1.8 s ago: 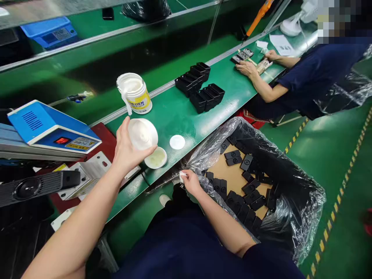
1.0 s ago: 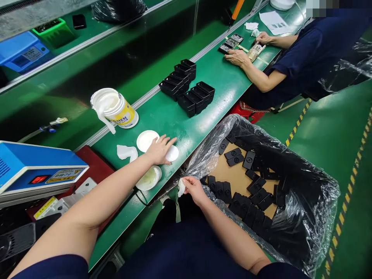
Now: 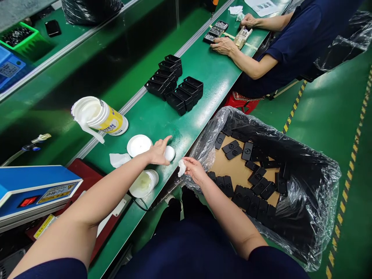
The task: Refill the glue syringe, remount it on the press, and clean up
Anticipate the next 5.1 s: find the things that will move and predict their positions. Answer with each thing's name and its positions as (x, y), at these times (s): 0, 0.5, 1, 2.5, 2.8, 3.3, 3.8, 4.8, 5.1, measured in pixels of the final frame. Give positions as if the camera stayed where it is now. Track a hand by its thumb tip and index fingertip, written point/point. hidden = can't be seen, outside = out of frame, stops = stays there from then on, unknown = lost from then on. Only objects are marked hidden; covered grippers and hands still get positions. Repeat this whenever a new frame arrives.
small white round lid: (169, 153) (160, 160) (131, 171) (138, 183) (139, 183) (137, 185) (140, 183) stops
white tissue: (181, 167) (169, 176) (146, 181) hidden hidden hidden hidden (139, 209) (132, 220)
left hand: (168, 163)/(171, 136) (164, 170)/(157, 136) (141, 181)/(115, 150) (97, 240)/(80, 235) (104, 236)/(89, 230) (107, 233)/(92, 228) (110, 231)/(96, 225) (101, 232)/(115, 213) (122, 222)/(131, 207)
right hand: (183, 161)/(182, 159) (164, 166)/(164, 164) (134, 180)/(139, 174) (150, 193)/(149, 191) (148, 193)/(149, 191) (150, 190)/(137, 182) (157, 191)/(140, 182) (134, 206)/(136, 196) (132, 213)/(137, 211)

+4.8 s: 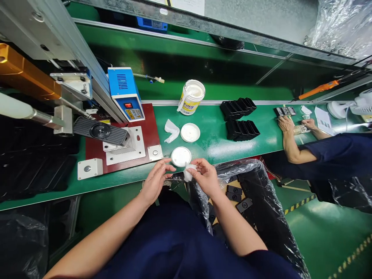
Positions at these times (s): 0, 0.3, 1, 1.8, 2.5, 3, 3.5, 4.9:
white tissue: (188, 173) (181, 175) (182, 181) hidden hidden hidden hidden hidden
white tissue: (172, 131) (172, 131) (172, 131) (179, 130) (238, 169) (219, 170) (219, 168) (208, 181)
left hand: (165, 165)/(171, 161) (182, 171)/(183, 167) (176, 175)/(172, 164) (189, 134)/(188, 134) (246, 175)/(247, 165) (237, 182)/(239, 172) (225, 174)/(227, 169) (213, 182)/(216, 184)
right hand: (188, 168)/(189, 163) (184, 171)/(183, 172) (185, 182)/(183, 180) (216, 174)/(211, 164) (250, 167)/(241, 155) (239, 165)/(229, 156) (233, 159)/(228, 151) (211, 185)/(212, 158)

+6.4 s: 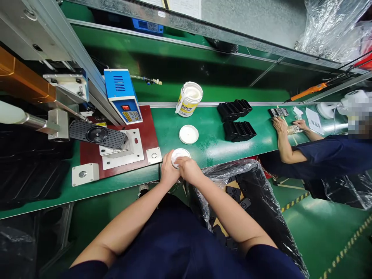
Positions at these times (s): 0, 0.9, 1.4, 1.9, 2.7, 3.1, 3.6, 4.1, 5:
white tissue: hidden hidden hidden hidden (188, 169) (194, 159) (175, 161) (187, 161) hidden
left hand: (179, 163)/(173, 150) (180, 163)/(176, 148) (184, 165)/(175, 148) (183, 163)/(175, 147) (183, 172)/(192, 161) (183, 169)/(174, 151) (178, 159)/(170, 145) (185, 170)/(184, 156) (185, 164)/(168, 144)
right hand: (181, 164)/(175, 164) (180, 166)/(176, 165) (182, 155)/(180, 154) (182, 163)/(183, 164) (191, 167)/(189, 168) (192, 159)/(191, 156) (175, 162)/(173, 165) (192, 160)/(193, 155) (174, 151)/(170, 150)

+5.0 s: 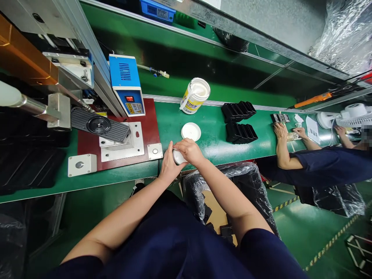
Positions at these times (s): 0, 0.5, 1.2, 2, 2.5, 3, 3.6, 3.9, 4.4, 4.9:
small white round lid: (180, 155) (183, 155) (184, 154) (192, 158) stops
plain white plastic tub: (180, 157) (182, 157) (184, 157) (190, 160) stops
white tissue: hidden hidden (192, 160) (194, 162) (195, 164) (196, 153) (199, 161) (201, 167) (195, 173) (190, 174)
left hand: (187, 163)/(171, 142) (190, 163)/(175, 141) (191, 163)/(173, 141) (196, 169)/(189, 143) (195, 166)/(182, 146) (191, 169)/(195, 140) (192, 162)/(195, 142) (192, 174)/(191, 150) (193, 178)/(195, 173) (182, 174)/(189, 169)
right hand: (176, 148)/(172, 148) (180, 148)/(176, 145) (193, 160)/(190, 158) (196, 151)/(193, 149) (197, 164)/(194, 163) (199, 155)/(196, 153) (191, 165)/(189, 166) (204, 162)/(198, 165) (194, 177)/(192, 173) (195, 175)/(193, 175)

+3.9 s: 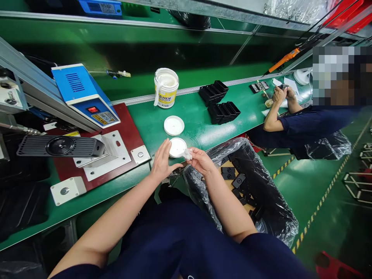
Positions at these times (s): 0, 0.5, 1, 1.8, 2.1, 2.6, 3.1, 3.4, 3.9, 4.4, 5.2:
small white round lid: (177, 147) (177, 147) (177, 147) (177, 147) (177, 147) (173, 149) (175, 154) (177, 152) (173, 149) stops
white tissue: (187, 155) (181, 163) (177, 165) (188, 163) (189, 147) (184, 155) (187, 157) (186, 158) (181, 159) (183, 157) (185, 156)
left hand: (182, 164)/(173, 142) (180, 168)/(181, 162) (169, 167)/(176, 161) (177, 172)/(169, 154) (178, 161)/(161, 136) (180, 160)/(160, 146) (179, 163)/(166, 142) (181, 164)/(165, 149) (178, 157)/(165, 142) (176, 161)/(168, 139) (179, 158)/(167, 141)
right hand: (187, 150)/(185, 154) (180, 166)/(180, 164) (181, 165)/(180, 165) (190, 163)/(187, 160) (190, 148)/(189, 144) (186, 157)/(183, 151) (188, 158)/(184, 154) (188, 161)/(185, 156) (182, 160)/(180, 156) (184, 158)/(182, 155) (185, 156)/(182, 152)

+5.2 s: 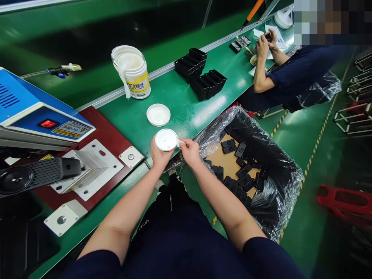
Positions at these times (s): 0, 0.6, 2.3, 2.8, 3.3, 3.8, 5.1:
white tissue: (180, 143) (172, 161) hidden hidden hidden hidden (178, 129)
white tub with yellow label: (131, 72) (131, 72) (131, 72) (131, 72) (131, 72) (135, 70) (129, 55)
left hand: (174, 147)/(156, 134) (175, 149)/(154, 142) unknown
right hand: (180, 143)/(176, 140) (174, 161)/(172, 159) (197, 144)/(194, 146) (189, 142)/(188, 145) (185, 140)/(184, 143) (143, 72)/(133, 64) (187, 124)/(184, 124)

